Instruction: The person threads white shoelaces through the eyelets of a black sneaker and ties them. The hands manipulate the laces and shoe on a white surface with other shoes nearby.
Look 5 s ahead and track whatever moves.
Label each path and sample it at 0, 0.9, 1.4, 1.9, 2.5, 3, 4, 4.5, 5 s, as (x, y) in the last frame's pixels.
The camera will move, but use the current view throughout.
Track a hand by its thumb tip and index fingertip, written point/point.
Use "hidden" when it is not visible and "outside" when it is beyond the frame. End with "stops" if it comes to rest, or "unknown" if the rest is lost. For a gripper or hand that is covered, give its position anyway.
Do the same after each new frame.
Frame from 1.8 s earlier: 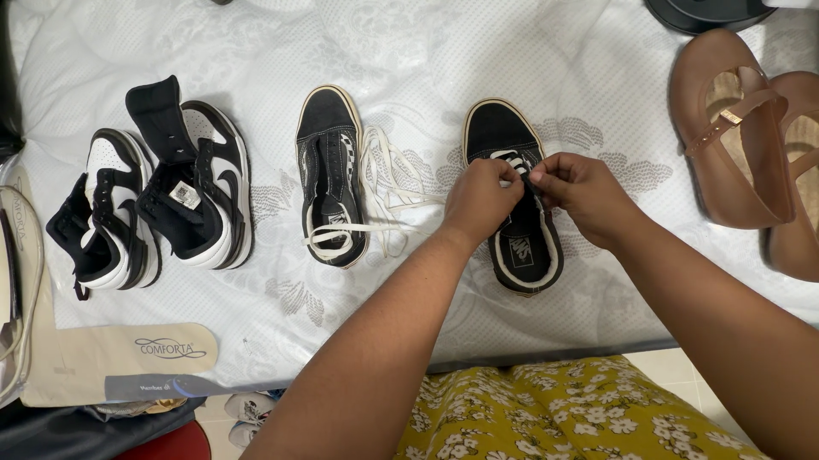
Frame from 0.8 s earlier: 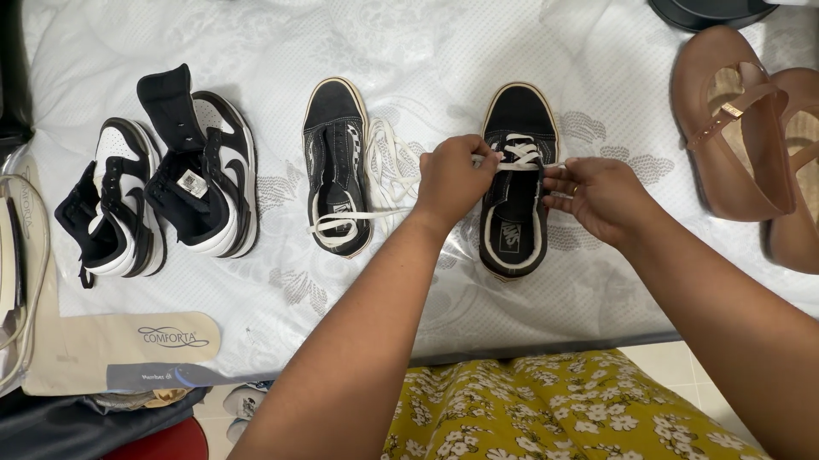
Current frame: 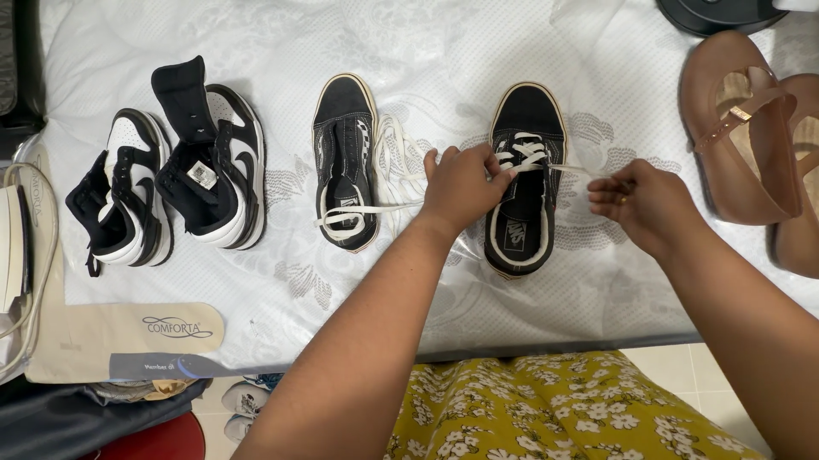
left hand: (517, 176)/(497, 179) (505, 204)/(495, 224) (505, 202)/(496, 225) (509, 205)/(494, 225) (506, 168)/(520, 158) (529, 168)/(537, 157) (525, 181)/(522, 185) (518, 192)/(504, 138) (525, 173)/(527, 176)
right hand: (622, 173)/(611, 179) (564, 176)/(565, 174) (631, 200)/(641, 180) (589, 185)/(587, 187) (553, 177)/(549, 162) (570, 179)/(553, 168) (548, 174)/(545, 187) (549, 188)/(547, 169) (548, 177)/(554, 170)

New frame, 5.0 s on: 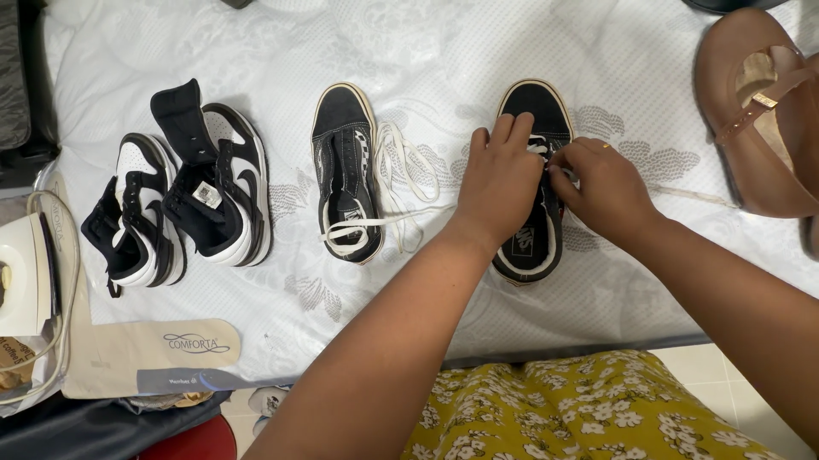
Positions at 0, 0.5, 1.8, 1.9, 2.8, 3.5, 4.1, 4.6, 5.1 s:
black low-top sneaker: (531, 180) (528, 180) (532, 182) (532, 182) (533, 171) (536, 180) (518, 201) (521, 208) (521, 208)
white shoelace: (537, 152) (535, 156) (532, 159) (532, 160) (531, 142) (532, 145) (561, 135) (519, 158) (544, 126)
left hand: (526, 172)/(529, 175) (530, 162)/(517, 149) (504, 158)/(493, 171) (500, 160)/(486, 178) (543, 217)/(542, 178) (526, 198)/(506, 180) (543, 160)/(550, 167) (460, 135)/(460, 132) (514, 143)/(505, 141)
right hand: (552, 174)/(558, 166) (559, 161)/(558, 181) (577, 177)/(580, 178) (588, 177)/(594, 177) (567, 193)/(591, 195) (579, 156)/(571, 157) (763, 94)/(784, 97) outside outside

